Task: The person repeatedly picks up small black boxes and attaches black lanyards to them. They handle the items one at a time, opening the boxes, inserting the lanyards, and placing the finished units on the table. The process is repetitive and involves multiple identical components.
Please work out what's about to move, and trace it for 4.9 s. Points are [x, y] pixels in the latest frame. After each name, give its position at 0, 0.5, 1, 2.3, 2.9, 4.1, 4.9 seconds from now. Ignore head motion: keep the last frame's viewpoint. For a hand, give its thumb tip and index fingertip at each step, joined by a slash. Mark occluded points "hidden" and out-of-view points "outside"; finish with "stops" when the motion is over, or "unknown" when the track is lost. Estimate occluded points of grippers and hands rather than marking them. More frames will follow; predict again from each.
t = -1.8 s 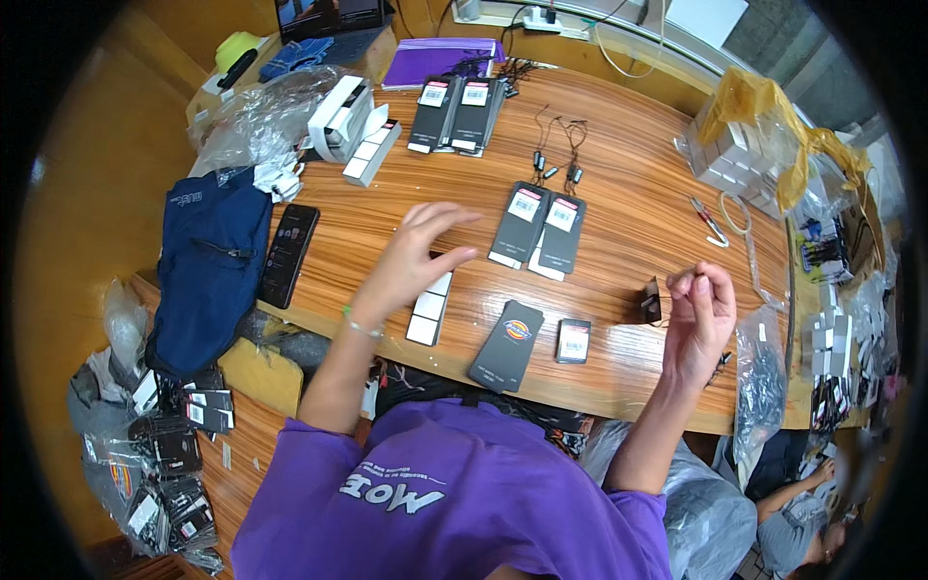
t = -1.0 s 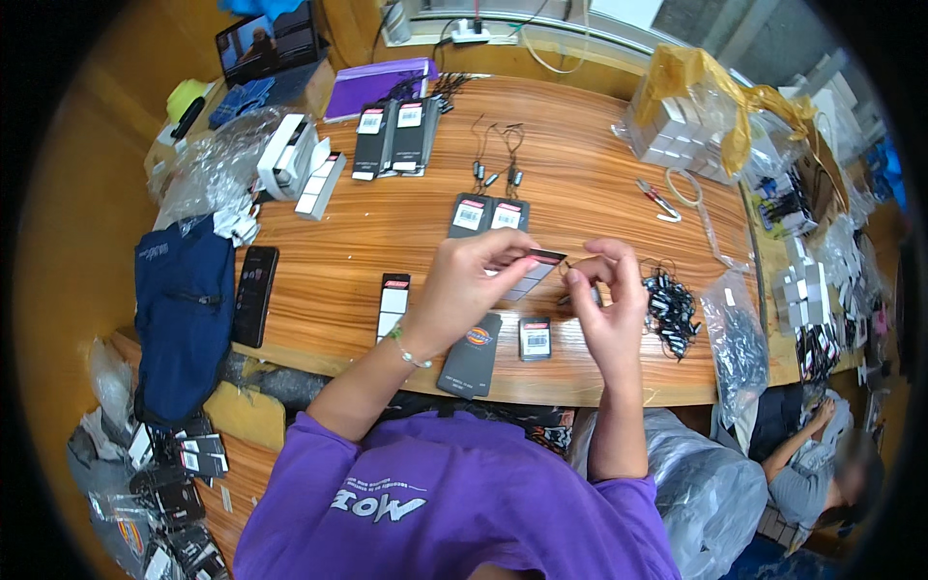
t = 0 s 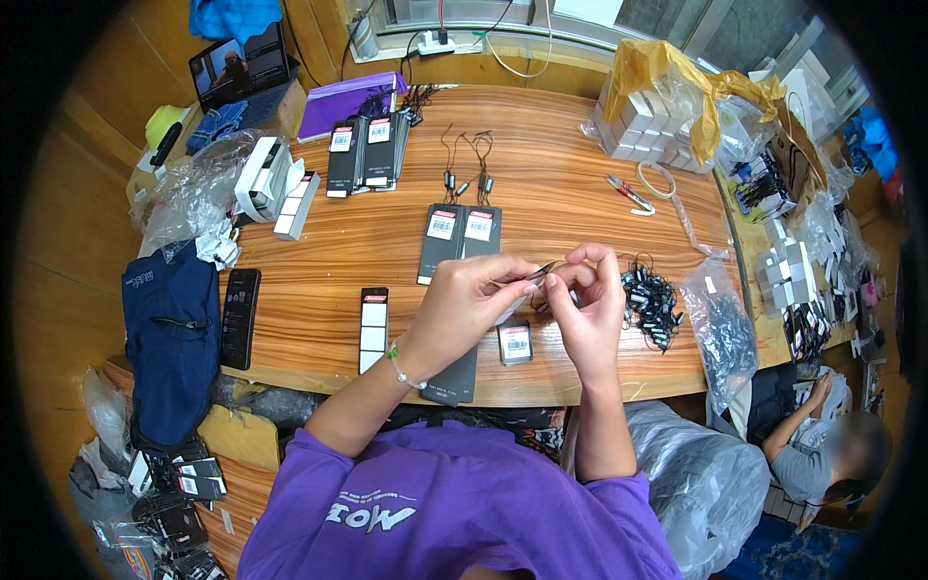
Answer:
black hang tag with barcode label: [557, 304] [551, 315] [543, 308] [548, 281] [556, 311] [531, 305] [496, 306]
narrow white strip tag: [525, 289] [545, 274] [535, 220] hidden hidden hidden hidden
black lanyard string: [539, 303] [535, 305] [553, 285] [541, 264] [550, 290] [554, 249] [553, 229]
left hand: [529, 286]/[532, 273] [531, 291]/[536, 279] [527, 278]/[553, 272] [544, 275]/[550, 254] [545, 292]/[556, 281] [545, 267]/[553, 217] [499, 285]/[506, 257]
right hand: [550, 278]/[568, 260] [557, 275]/[575, 259] [564, 273]/[560, 268] [589, 268]/[589, 250] [568, 295]/[579, 274] [571, 273]/[544, 299] [603, 184]/[578, 186]

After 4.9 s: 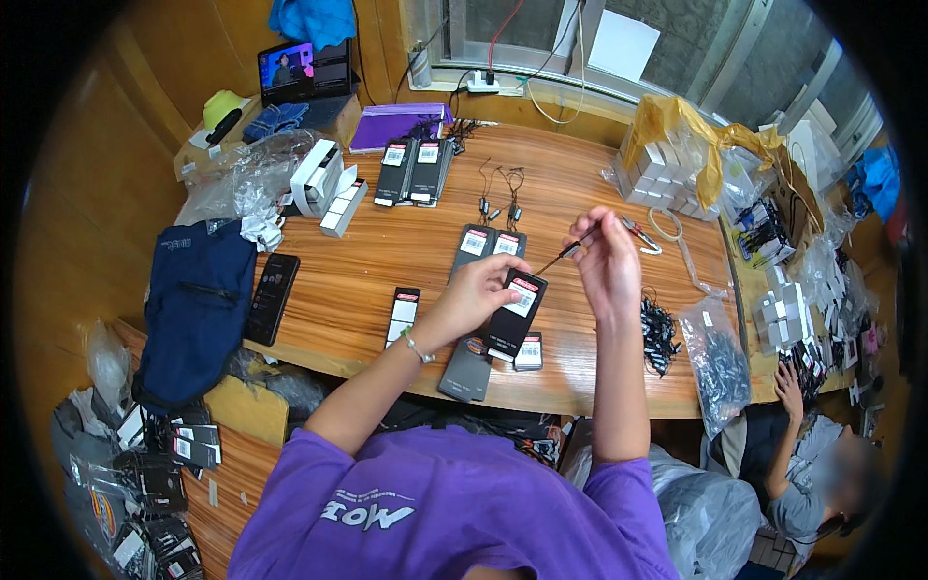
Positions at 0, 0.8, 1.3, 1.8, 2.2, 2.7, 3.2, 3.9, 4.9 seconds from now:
black hang tag with barcode label: [515, 313] [503, 269] [502, 257] stops
black hang tag with logo: [468, 367] [468, 367] [468, 367] [470, 360] [465, 358] [496, 358] [536, 355] [552, 348] [546, 287]
small barcode label: [529, 352] [529, 352] [529, 352] [530, 349] [536, 347] [499, 345] [537, 346] [555, 340] [550, 277]
black lanyard string: hidden hidden hidden hidden hidden [611, 337] [645, 306] [592, 293] [580, 291]
black lanyard string: [570, 248] [513, 215] stops
left hand: [518, 297]/[527, 273] [502, 255]/[504, 228] [468, 357]/[473, 314] [473, 360]/[477, 319] [464, 342]/[470, 319] [492, 347]/[498, 319] [532, 341]/[541, 331] [558, 332]/[565, 322] [548, 279]/[550, 266]
right hand: [613, 214]/[593, 214] [524, 141]/[510, 148] [530, 188]/[530, 170] [537, 352]/[540, 332] [545, 340]/[546, 332] [601, 329]/[609, 324] [649, 302]/[651, 294] [645, 251]/[649, 247] [567, 287]/[579, 269]

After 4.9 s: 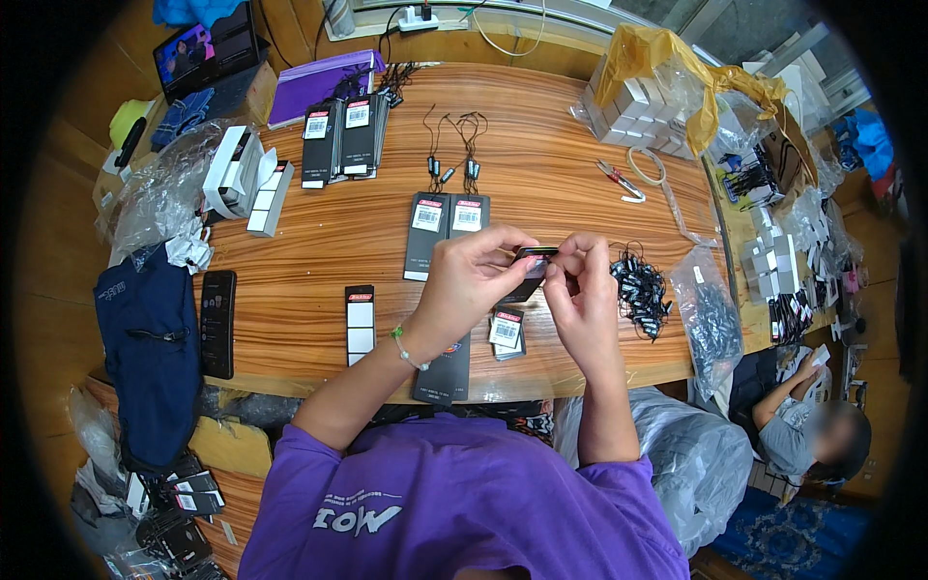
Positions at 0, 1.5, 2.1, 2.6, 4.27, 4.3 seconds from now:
black hang tag with logo: [526, 274] [501, 208] [536, 241] [562, 268] [566, 280] [566, 279]
narrow white strip tag: [361, 326] [361, 326] [361, 326] [356, 330] [509, 215] [509, 198]
left hand: [529, 263]/[530, 246] [516, 271]/[528, 262] [437, 263]/[433, 214] [365, 315]/[366, 271] [529, 249]/[540, 237] [526, 243]/[539, 233]
right hand: [552, 271]/[565, 249] [545, 247]/[540, 242] [623, 212]/[624, 193] [611, 206]/[618, 184] [561, 238]/[563, 226] [561, 238]/[559, 229]

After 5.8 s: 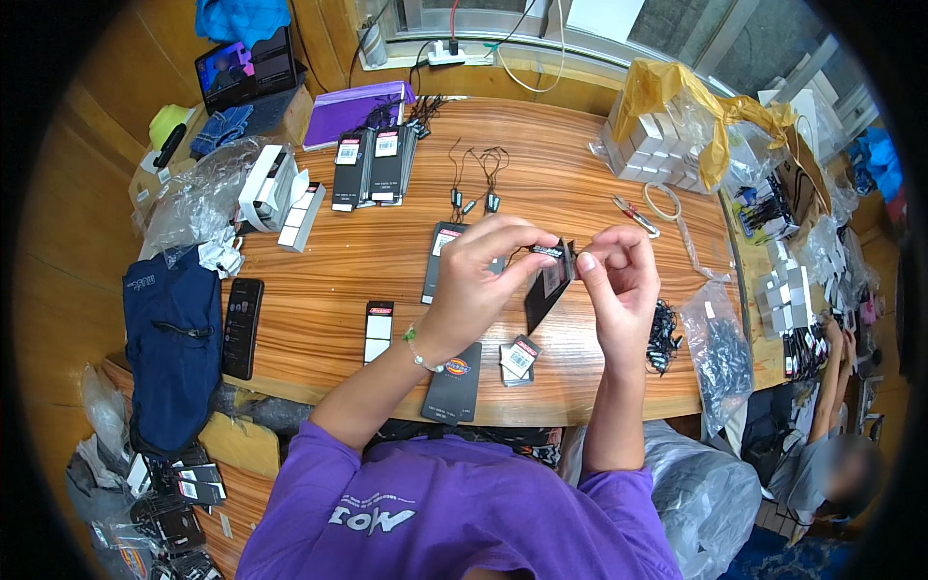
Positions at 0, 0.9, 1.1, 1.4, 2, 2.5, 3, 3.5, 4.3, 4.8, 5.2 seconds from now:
black hang tag with logo: [548, 287] [547, 300] [538, 314] [538, 300] [551, 320] [561, 244] [567, 252] [573, 250] [575, 249] [575, 248] [565, 254]
narrow white strip tag: hidden hidden hidden hidden [516, 312] [567, 260] [591, 235] [579, 236] [583, 236] [581, 236] [576, 244]
small barcode label: [552, 274] [546, 288] [544, 291] [542, 296] [551, 307] hidden hidden hidden hidden hidden hidden
black lanyard string: [547, 251] [547, 271] [545, 273] [552, 271] [547, 271] [573, 221] hidden hidden hidden hidden [578, 215]
left hand: [545, 261]/[548, 242] [547, 279]/[553, 260] [546, 282]/[553, 266] [548, 277]/[555, 260] [545, 275]/[552, 257] [575, 228]/[582, 222] [533, 267]/[536, 264] [536, 276]/[538, 279] [537, 277]/[540, 281] [534, 279]/[539, 279] [579, 217]/[582, 216]
right hand: [579, 258]/[594, 239] [571, 276]/[585, 252] [565, 280]/[578, 254] [570, 275]/[579, 249] [585, 273]/[574, 247] [552, 279]/[556, 216] [560, 260]/[547, 238] [556, 258]/[548, 238] [556, 259]/[547, 238] [557, 260]/[548, 237] [552, 259]/[557, 240]

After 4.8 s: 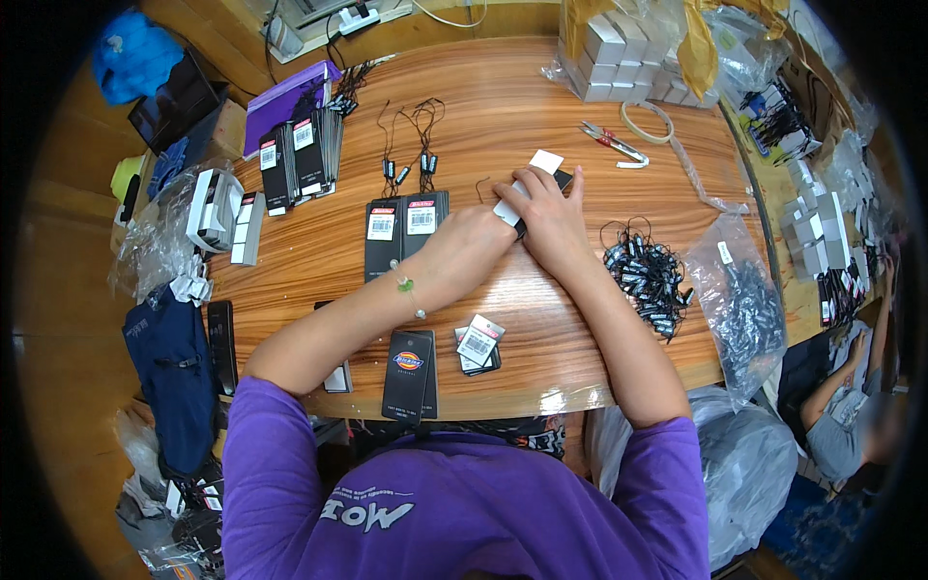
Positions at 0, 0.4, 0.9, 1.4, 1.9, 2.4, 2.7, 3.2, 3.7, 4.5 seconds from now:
black hang tag with logo: [539, 197] [517, 208] [526, 188] [414, 193] [390, 239] [402, 240] [408, 239] [380, 242] stops
black hang tag with logo: [407, 374] [407, 374] [407, 374] [407, 374] [407, 374] [407, 374] [407, 374] [407, 374] [405, 376] [428, 381]
narrow white strip tag: [529, 184] [507, 201] hidden hidden hidden hidden hidden hidden hidden hidden
small barcode label: hidden hidden hidden [417, 173] [388, 219] [401, 218] [407, 218] [381, 220] stops
small barcode label: [480, 339] [480, 339] [480, 339] [480, 339] [480, 339] [480, 339] [480, 339] [480, 339] [490, 340] [424, 364]
black lanyard string: hidden [519, 158] [566, 124] [446, 84] [404, 150] [407, 169] [414, 172] [382, 172] stops
left hand: [490, 244]/[497, 242] [519, 161]/[525, 158] [539, 187]/[521, 136] [419, 159]/[409, 123] [387, 210]/[393, 192] [377, 223]/[371, 195] [381, 260]/[376, 229] [408, 358]/[405, 300] [401, 361]/[400, 329] [418, 366]/[417, 332]
right hand: [522, 215]/[505, 189] [506, 217]/[507, 192] [574, 139]/[552, 136] [455, 96]/[433, 99] [414, 60]/[401, 63] [385, 96]/[377, 100] [392, 100]/[388, 100] [455, 234]/[458, 208] [489, 340]/[494, 314] [634, 251]/[631, 246]

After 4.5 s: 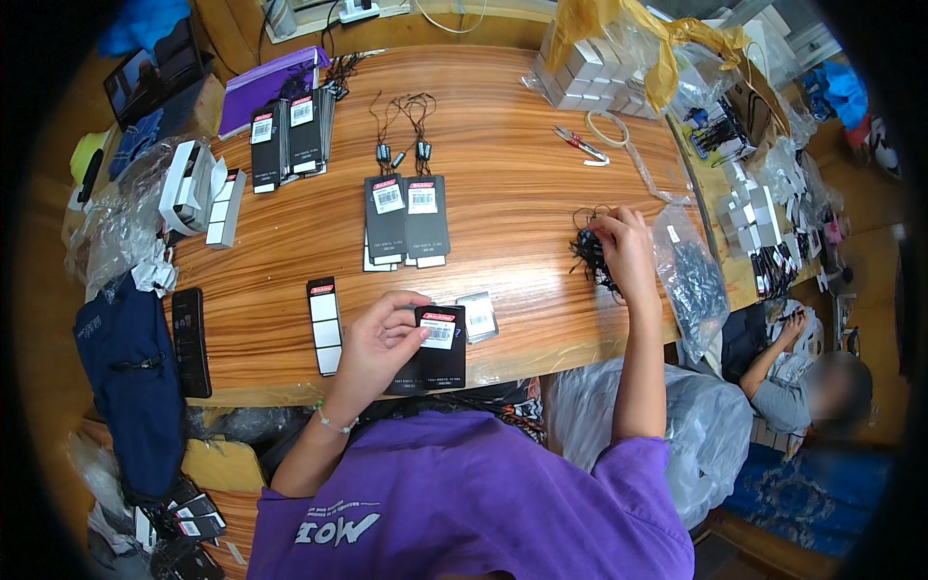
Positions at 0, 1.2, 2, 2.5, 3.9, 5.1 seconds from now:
black hang tag with logo: [439, 348] [494, 321] [500, 303] [485, 280] [466, 244] [471, 220]
small barcode label: [436, 331] [489, 310] [499, 296] [497, 277] [465, 227] hidden
black lanyard string: [596, 225] [592, 230] [514, 263] [496, 255] [509, 230] [484, 244]
left hand: [428, 334]/[425, 301] [480, 306]/[488, 286] [486, 286]/[501, 278] [463, 277]/[484, 263] [462, 234]/[463, 203] [463, 235]/[476, 213]
right hand: [601, 231]/[599, 227] [589, 234]/[589, 217] [516, 250]/[499, 259] [508, 253]/[514, 248] [498, 227]/[506, 208] [493, 216]/[503, 190]

